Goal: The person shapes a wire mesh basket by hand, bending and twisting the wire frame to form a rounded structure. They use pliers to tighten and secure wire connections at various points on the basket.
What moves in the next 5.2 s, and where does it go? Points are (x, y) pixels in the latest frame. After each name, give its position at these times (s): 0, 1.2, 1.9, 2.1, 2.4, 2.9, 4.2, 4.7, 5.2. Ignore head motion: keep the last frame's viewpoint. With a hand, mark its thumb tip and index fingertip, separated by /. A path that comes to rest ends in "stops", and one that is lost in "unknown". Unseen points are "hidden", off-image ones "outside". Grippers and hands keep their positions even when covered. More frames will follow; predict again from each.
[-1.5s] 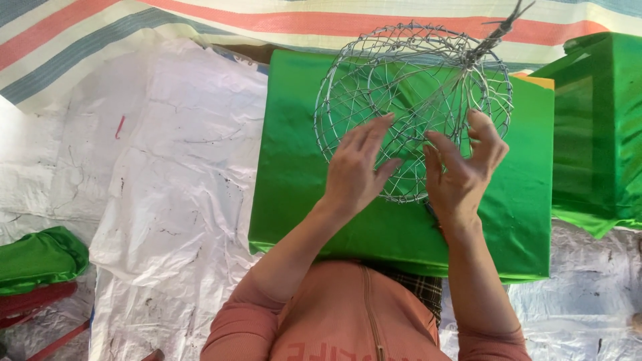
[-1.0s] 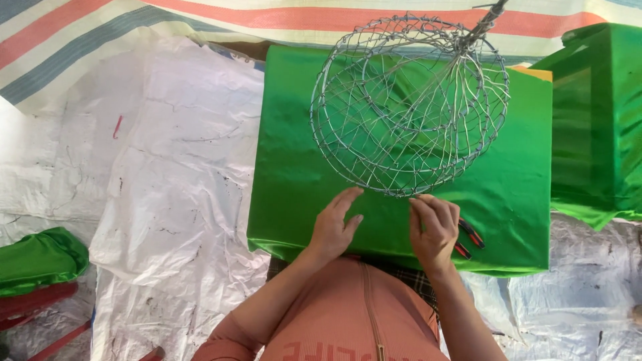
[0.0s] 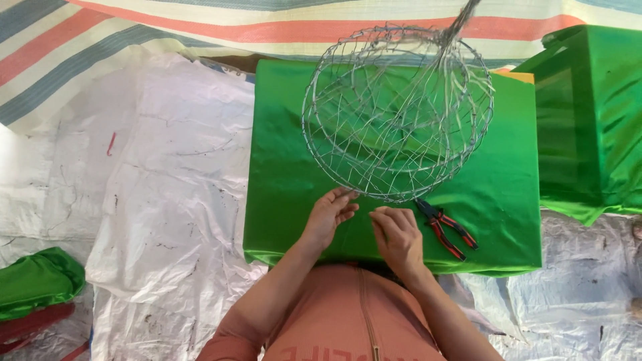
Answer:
wire mesh basket: (398, 112) (394, 112) (397, 116) (393, 117) (388, 117) (389, 116) (388, 118) (385, 124) (383, 117)
left hand: (346, 198)/(348, 189) (341, 206)/(336, 186) (351, 215)/(354, 194) (339, 214)/(343, 200) (325, 197)/(327, 187) (319, 189)/(314, 171) (333, 172)/(329, 156) (382, 137)/(363, 118) (373, 129)/(351, 98)
right hand: (375, 218)/(372, 215) (373, 208)/(368, 205) (376, 207)/(372, 204) (390, 204)/(387, 203) (388, 189)/(385, 187) (372, 188)/(373, 188) (383, 179)/(383, 182) (394, 167)/(392, 166) (377, 143)/(383, 142)

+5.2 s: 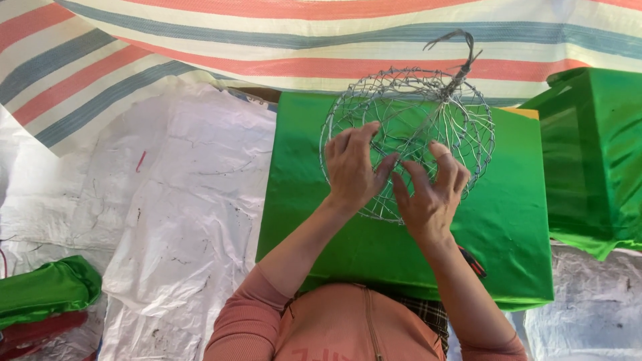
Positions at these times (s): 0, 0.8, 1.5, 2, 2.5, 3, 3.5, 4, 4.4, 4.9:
wire mesh basket: (407, 143) (408, 140) (411, 137) (409, 132) (393, 124) (394, 125) (385, 129) stops
left hand: (398, 153)/(378, 125) (388, 146)/(377, 128) (458, 105)/(457, 63) (468, 59)/(455, 57) (438, 67)/(429, 52) (386, 116)/(371, 77) (360, 201)/(356, 180) (359, 198)/(361, 184) (357, 197)/(361, 180) (365, 196)/(361, 180)
right hand: (402, 167)/(407, 166) (410, 169)/(411, 162) (445, 188)/(451, 181) (473, 193)/(480, 183) (439, 193)/(450, 180) (408, 193)/(441, 168) (404, 196)/(417, 179) (408, 194)/(413, 183) (411, 192)/(418, 178) (395, 197)/(423, 178)

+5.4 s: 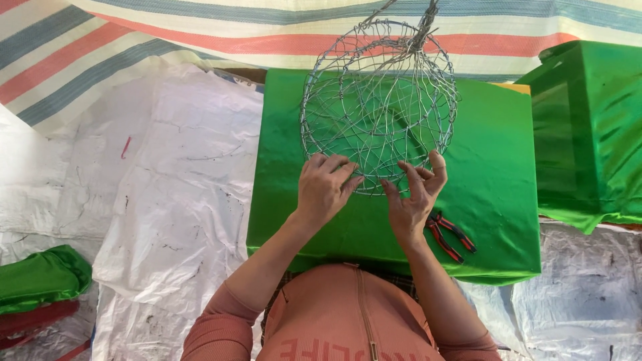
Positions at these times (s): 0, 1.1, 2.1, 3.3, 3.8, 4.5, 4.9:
wire mesh basket: (379, 107) (379, 98) (377, 86) (381, 77) (382, 74) (382, 79) (392, 72)
left hand: (362, 177)/(354, 166) (414, 135)/(400, 112) (415, 111)/(395, 104) (411, 97)/(401, 100) (416, 104)/(406, 76) (365, 182)/(370, 164) (402, 136)/(390, 152)
right hand: (382, 178)/(401, 162) (402, 155)/(403, 142) (397, 139)/(394, 130) (394, 127)/(393, 121) (406, 127)/(411, 113) (369, 172)/(382, 165) (388, 166)/(403, 154)

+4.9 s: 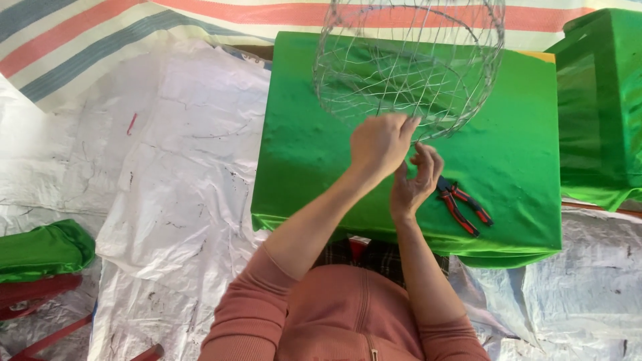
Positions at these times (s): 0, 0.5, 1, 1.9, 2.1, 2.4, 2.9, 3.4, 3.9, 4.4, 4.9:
wire mesh basket: (408, 55) (417, 39) (417, 30) (417, 32) (416, 32) (422, 29) (418, 32) (430, 58) (426, 98) (414, 121) (405, 104)
left hand: (417, 122)/(403, 140) (424, 77)/(416, 102) (433, 59)/(415, 90) (384, 85)/(412, 34) (381, 78)/(412, 31) (410, 67)/(440, 24) (335, 76)/(320, 40) (353, 121)/(352, 104) (342, 181)/(342, 163) (328, 119)/(317, 106) (346, 128)/(337, 98)
right hand: (400, 155)/(416, 143) (407, 111)/(421, 104) (422, 100)/(419, 101) (440, 78)/(433, 66) (424, 98)/(426, 86) (413, 83)/(431, 77) (420, 88)/(439, 86) (435, 146)/(452, 145) (425, 194)/(434, 182) (493, 212)/(496, 204) (479, 129)/(497, 106)

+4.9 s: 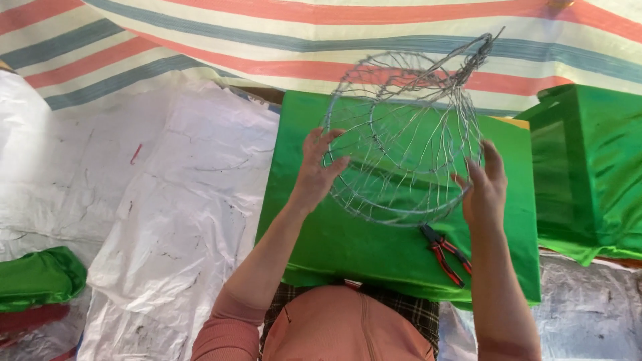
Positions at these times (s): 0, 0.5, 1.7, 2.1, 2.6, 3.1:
wire mesh basket: (403, 138) (389, 132) (391, 125) stops
left hand: (349, 158)/(342, 131) (329, 162)/(318, 137) (376, 156)/(379, 122) (374, 153)/(379, 123) (359, 181)/(362, 173) (372, 195)/(376, 180)
right hand: (470, 163)/(486, 143) (457, 130)/(464, 109) (388, 151)/(396, 143) (394, 152)/(397, 146) (397, 212)/(396, 206) (367, 217)/(377, 189)

